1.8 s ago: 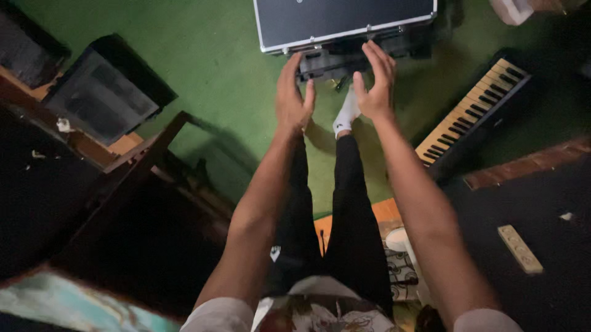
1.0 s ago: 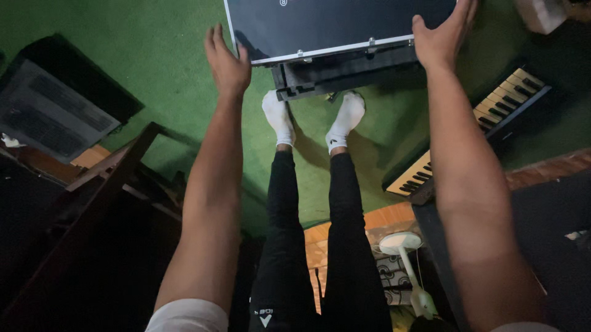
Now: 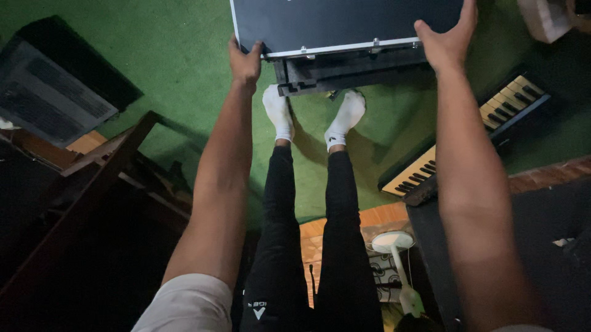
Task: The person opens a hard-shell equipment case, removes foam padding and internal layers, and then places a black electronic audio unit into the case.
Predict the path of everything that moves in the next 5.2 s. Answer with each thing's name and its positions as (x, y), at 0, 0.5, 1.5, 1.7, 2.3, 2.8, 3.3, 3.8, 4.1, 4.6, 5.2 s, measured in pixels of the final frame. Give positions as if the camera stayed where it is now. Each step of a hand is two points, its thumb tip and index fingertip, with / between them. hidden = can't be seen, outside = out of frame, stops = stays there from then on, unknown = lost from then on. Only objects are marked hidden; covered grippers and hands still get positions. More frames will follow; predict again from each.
black Shure hard case: (345, 20) (337, 19) outside outside outside outside outside outside outside outside outside
left hand: (259, 43)/(239, 34) (248, 74)/(225, 63) (230, 277)/(172, 251) (233, 324)/(171, 298) outside outside outside outside outside outside outside
right hand: (421, 27)/outside (417, 52)/(457, 5) outside outside outside outside outside outside outside outside outside

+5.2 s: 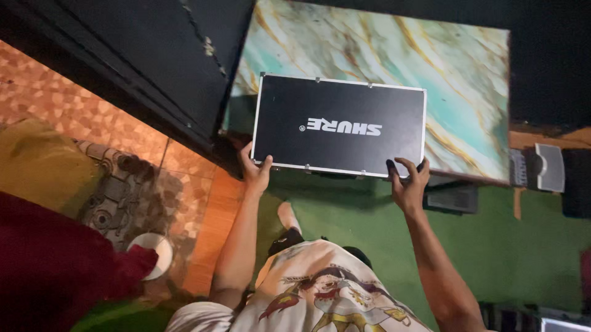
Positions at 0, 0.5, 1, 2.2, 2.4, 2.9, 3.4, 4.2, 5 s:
black Shure hard case: (340, 127) (307, 89) (315, 62) (310, 12) (309, 4) outside outside (314, 19) (312, 15)
left hand: (271, 157)/(253, 144) (243, 120)/(226, 109) (250, 92)/(232, 78) (250, 36)/(231, 21) (249, 29)/(232, 16) (250, 23)/(231, 10) (265, 44)/(245, 23) (296, 71)/(289, 70) (247, 48)/(247, 52)
right hand: (390, 168)/(397, 160) (358, 126)/(363, 117) (366, 102)/(364, 87) (358, 50)/(357, 37) (356, 41)/(356, 29) (355, 35)/(354, 24) (333, 61)/(335, 48) (317, 71)/(320, 74) (359, 66)/(353, 65)

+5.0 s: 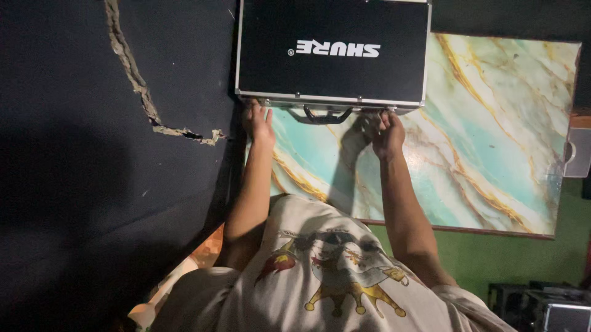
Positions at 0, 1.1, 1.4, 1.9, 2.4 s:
black Shure hard case: (332, 51) (331, 51) (331, 52) (336, 65) (340, 123)
left hand: (254, 99)/(252, 97) (262, 101)/(251, 99) (260, 100)/(258, 100) (266, 121)/(264, 117) (267, 178)/(261, 173)
right hand: (393, 114)/(386, 113) (399, 98)/(408, 98) (398, 113)/(396, 119) (402, 132)/(394, 138) (407, 187)/(398, 194)

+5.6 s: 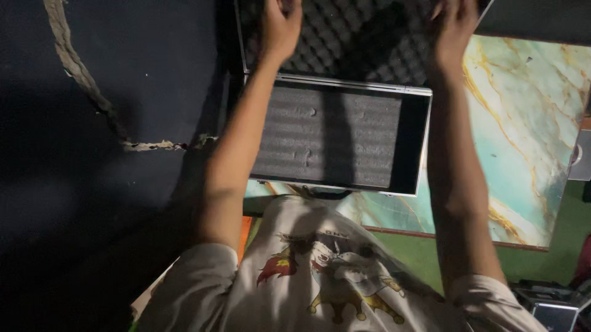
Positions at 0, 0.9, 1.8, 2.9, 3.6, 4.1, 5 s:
black Shure hard case: (337, 124) (353, 116) stops
left hand: (301, 2)/outside (320, 151)/(322, 118) (318, 194)/(319, 180) (409, 285)/(424, 274) outside outside outside
right hand: outside/(438, 13) (327, 147)/(335, 117) (329, 191)/(333, 184) (410, 287)/(430, 283) outside outside outside

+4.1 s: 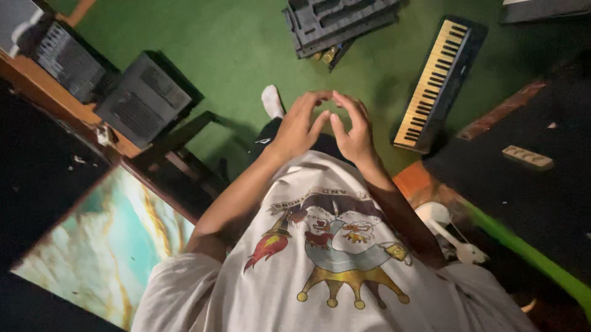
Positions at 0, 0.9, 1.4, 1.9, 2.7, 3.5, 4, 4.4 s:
gray foam insert with cutouts: (344, 13) (344, 13) (344, 13) (344, 13) (350, 21) (349, 2) outside outside
left hand: (327, 116)/(328, 94) (407, 13)/outside (369, 22)/(367, 17) (346, 26)/(339, 14) (327, 45)/(323, 34) (327, 42)/(316, 25) (331, 42)/(322, 1) (329, 34)/outside
right hand: (333, 117)/(336, 95) (413, 10)/outside (372, 21)/(374, 12) (369, 18)/(369, 9) (360, 32)/(355, 18) (370, 30)/(362, 19) (398, 21)/(390, 5) outside

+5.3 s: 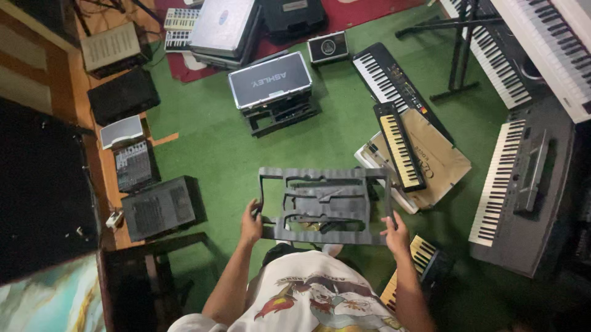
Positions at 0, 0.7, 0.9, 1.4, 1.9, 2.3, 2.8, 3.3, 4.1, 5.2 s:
gray foam insert with cutouts: (324, 206) (313, 223) (296, 230) (228, 290) outside outside outside outside outside outside
left hand: (260, 209)/(258, 193) (260, 254)/(250, 241) (247, 269)/(235, 259) outside outside outside outside outside outside outside
right hand: (387, 214)/(388, 204) (368, 209)/(371, 191) (353, 213)/(354, 193) (278, 247)/(270, 228) (195, 315)/(178, 302) outside outside outside outside outside

